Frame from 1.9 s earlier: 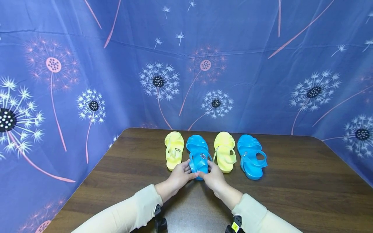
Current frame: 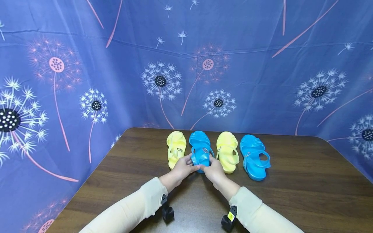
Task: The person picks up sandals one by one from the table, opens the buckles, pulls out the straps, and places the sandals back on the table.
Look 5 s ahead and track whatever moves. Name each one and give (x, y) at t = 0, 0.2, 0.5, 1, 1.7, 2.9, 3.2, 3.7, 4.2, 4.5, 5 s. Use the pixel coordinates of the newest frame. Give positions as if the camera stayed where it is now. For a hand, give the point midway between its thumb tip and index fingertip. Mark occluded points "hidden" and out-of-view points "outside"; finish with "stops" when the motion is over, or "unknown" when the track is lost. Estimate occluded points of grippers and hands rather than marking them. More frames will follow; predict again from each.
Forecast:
left hand: (201, 161) (201, 161) (199, 157) (201, 148) (212, 143) (226, 150) (226, 152) (226, 158) (227, 160) stops
right hand: (210, 161) (210, 161) (210, 157) (210, 151) (220, 144) (242, 147) (242, 149) (241, 154) (241, 157) stops

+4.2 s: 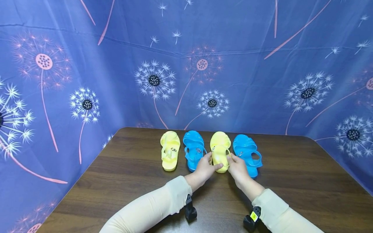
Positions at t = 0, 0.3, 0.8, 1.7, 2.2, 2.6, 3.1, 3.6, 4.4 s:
yellow sandal: (220, 152) (220, 152) (220, 154) (220, 157) (221, 159) (221, 160) (221, 161) (222, 163) (222, 166)
left hand: (221, 160) (221, 159) (222, 161) (222, 166) (222, 169) (223, 170) (223, 172) (223, 174) (221, 177)
right hand: (234, 157) (234, 157) (235, 159) (234, 163) (235, 165) (235, 166) (235, 168) (236, 170) (236, 174)

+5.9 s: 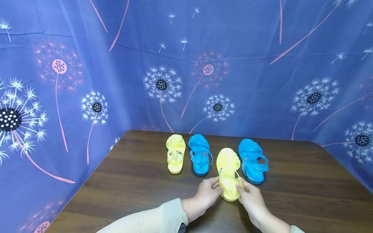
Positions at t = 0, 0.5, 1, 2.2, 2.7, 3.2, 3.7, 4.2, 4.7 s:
yellow sandal: (229, 174) (229, 175) (230, 177) (230, 181) stops
left hand: (227, 185) (227, 187) (228, 190) (229, 196) (228, 197) (225, 194) stops
right hand: (242, 183) (242, 184) (243, 187) (243, 191) (243, 193) (242, 178) (227, 164) (223, 179) (223, 180)

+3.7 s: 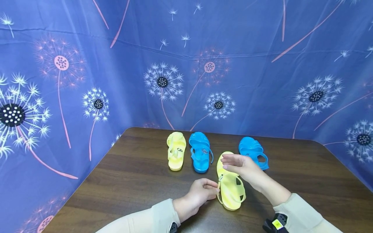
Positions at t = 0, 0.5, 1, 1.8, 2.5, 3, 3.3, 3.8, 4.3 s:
right hand: (227, 162) (222, 177) (223, 178) (223, 179) stops

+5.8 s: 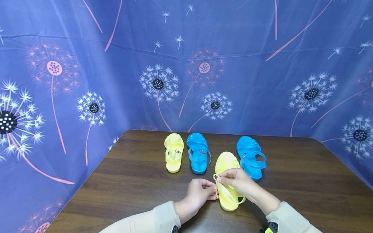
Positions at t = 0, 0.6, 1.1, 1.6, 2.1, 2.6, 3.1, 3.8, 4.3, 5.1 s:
left hand: (221, 190) (221, 189) (220, 184) (220, 185) (218, 179) (219, 174) (220, 171) (218, 166) (219, 173) (223, 180)

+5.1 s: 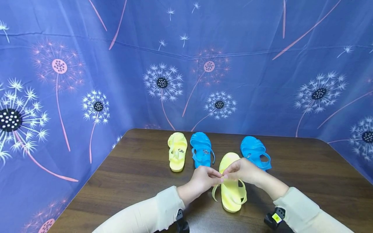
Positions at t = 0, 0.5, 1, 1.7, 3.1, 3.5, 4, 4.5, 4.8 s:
right hand: (227, 179) (230, 179) (229, 180) (229, 180) (230, 172) (230, 178) (230, 179) (236, 177) (235, 177)

